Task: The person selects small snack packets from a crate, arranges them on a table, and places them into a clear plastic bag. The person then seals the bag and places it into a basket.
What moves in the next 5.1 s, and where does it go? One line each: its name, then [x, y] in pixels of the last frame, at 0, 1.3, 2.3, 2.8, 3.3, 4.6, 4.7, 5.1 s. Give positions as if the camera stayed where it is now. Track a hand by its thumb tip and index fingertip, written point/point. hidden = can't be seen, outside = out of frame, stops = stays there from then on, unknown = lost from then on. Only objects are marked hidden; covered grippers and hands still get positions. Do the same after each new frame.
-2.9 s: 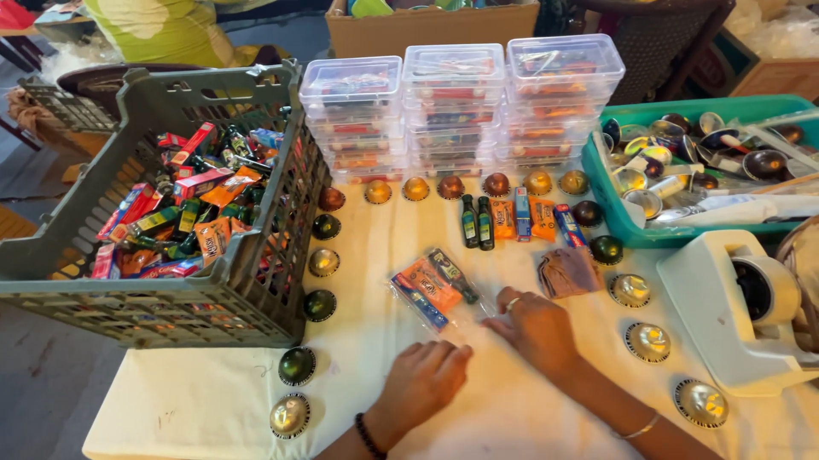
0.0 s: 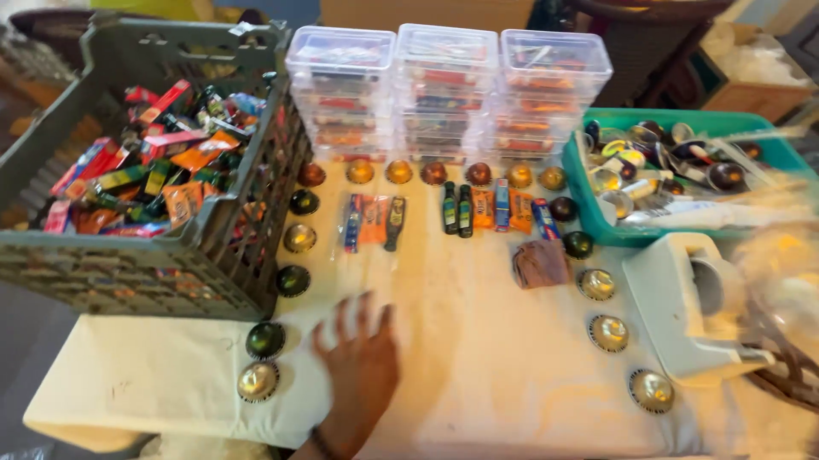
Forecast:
clear plastic bag: hidden [459, 299] [443, 311] [445, 313] [448, 305] [415, 263] [418, 257] [433, 250]
small blue and red toothpaste box: [502, 204] [502, 204] [502, 204] [511, 238] [517, 237] [457, 289] [452, 291] [436, 249]
left hand: [391, 337]/[387, 311] [444, 272]/[412, 234] [467, 337]/[464, 302] [485, 332]/[468, 300] [451, 293]/[452, 285] [450, 263]/[449, 259] [448, 259]/[447, 258] [473, 279]/[475, 272]

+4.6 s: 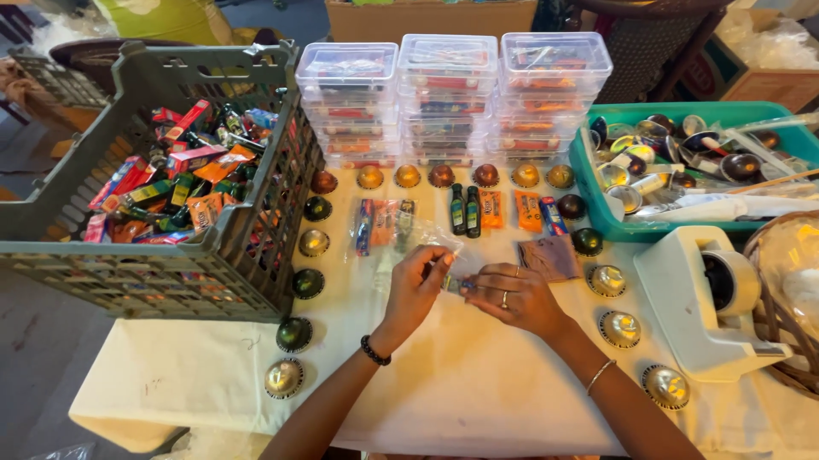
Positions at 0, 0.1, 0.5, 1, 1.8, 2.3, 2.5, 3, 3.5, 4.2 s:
clear plastic bag: [416, 262] [418, 256] [433, 248] [456, 235] [438, 236] [440, 224] [434, 222] [413, 225] [401, 221] [403, 221]
small blue and red toothpaste box: [461, 286] [456, 289] [439, 248] [468, 232] [443, 258] [440, 258] [435, 255] [403, 246] [394, 243] [393, 242]
small green bottle: [472, 212] [472, 212] [472, 212] [472, 212] [472, 212] [472, 212] [472, 212] [472, 212] [482, 227] [509, 231]
left hand: [450, 260]/[450, 257] [448, 257]/[447, 256] [472, 274]/[474, 268] [440, 259]/[406, 246] [421, 248]/[417, 245] [426, 247]/[426, 234] [434, 252]/[430, 237] [433, 257]/[430, 237] [412, 243]/[412, 228] [412, 240]/[412, 223]
right hand: [474, 296]/[471, 288] [474, 301]/[469, 291] [476, 285]/[475, 277] [493, 267]/[496, 258] [480, 275]/[476, 262] [476, 272]/[468, 266] [475, 275]/[467, 274] [474, 271]/[480, 273] [473, 252]/[493, 249] [495, 243]/[502, 240]

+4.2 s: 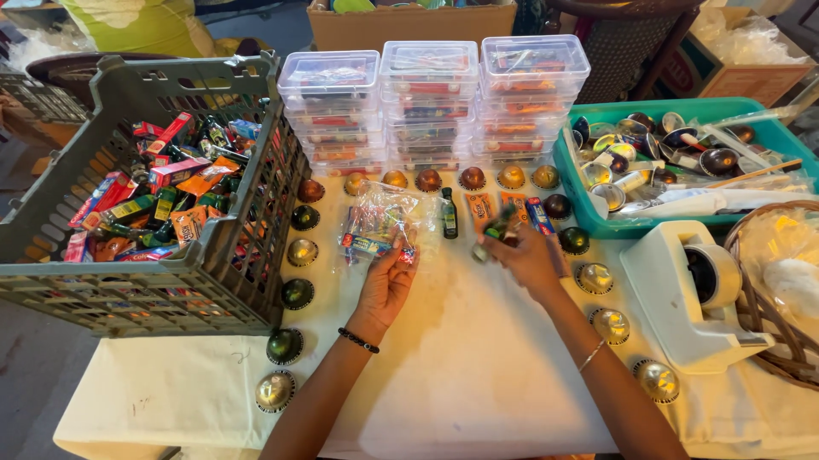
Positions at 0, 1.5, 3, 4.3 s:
clear plastic bag: [388, 226] [406, 232] [388, 230] [389, 227]
small blue and red toothpaste box: [379, 248] [398, 255] [375, 251] [382, 252]
small green bottle: [494, 233] [427, 246] [378, 235] [388, 236]
small orange packet: [480, 210] [480, 210] [474, 228] [456, 240]
left hand: [397, 245]/[397, 228] [416, 254]/[417, 246] [394, 248]/[392, 236] [409, 253]/[402, 241]
right hand: [480, 245]/[487, 242] [461, 267]/[449, 249] [477, 247]/[479, 240] [478, 240]/[473, 239]

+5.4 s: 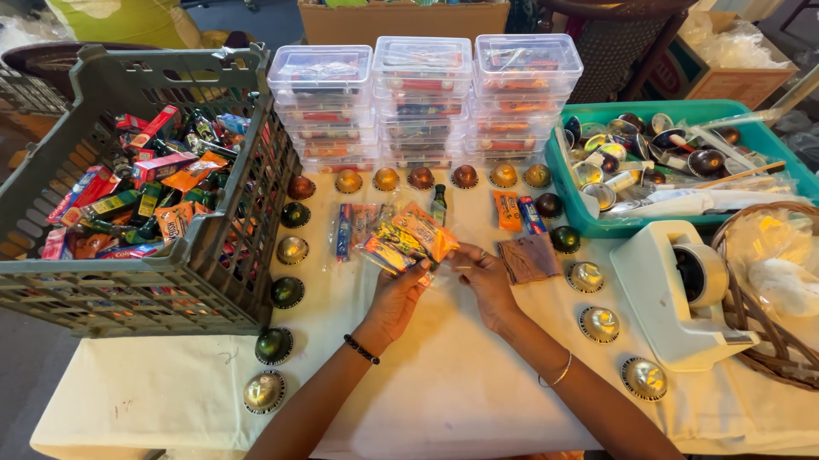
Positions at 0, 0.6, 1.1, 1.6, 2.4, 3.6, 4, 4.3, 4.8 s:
clear plastic bag: [407, 239] [460, 270] [369, 205] [371, 221] stops
small blue and red toothpaste box: [386, 258] [432, 281] [348, 201] [354, 219] stops
small green bottle: [402, 243] [447, 269] [369, 201] [370, 217] stops
small orange packet: [426, 231] [476, 268] [389, 205] [386, 219] stops
empty clear plastic bag: hidden hidden hidden hidden hidden [807, 242] outside [811, 236] outside
left hand: [421, 264]/[416, 245] [442, 281]/[451, 279] [354, 208]/[359, 209] [348, 228]/[327, 222] [463, 293]/[467, 277] [465, 294]/[469, 277] [466, 293]/[470, 275] [464, 296]/[468, 278] [701, 280]/[740, 240]
right hand: [454, 260]/[450, 253] [488, 235]/[480, 252] [399, 210]/[406, 190] [419, 231]/[421, 211] [716, 203]/[731, 188] outside outside outside outside

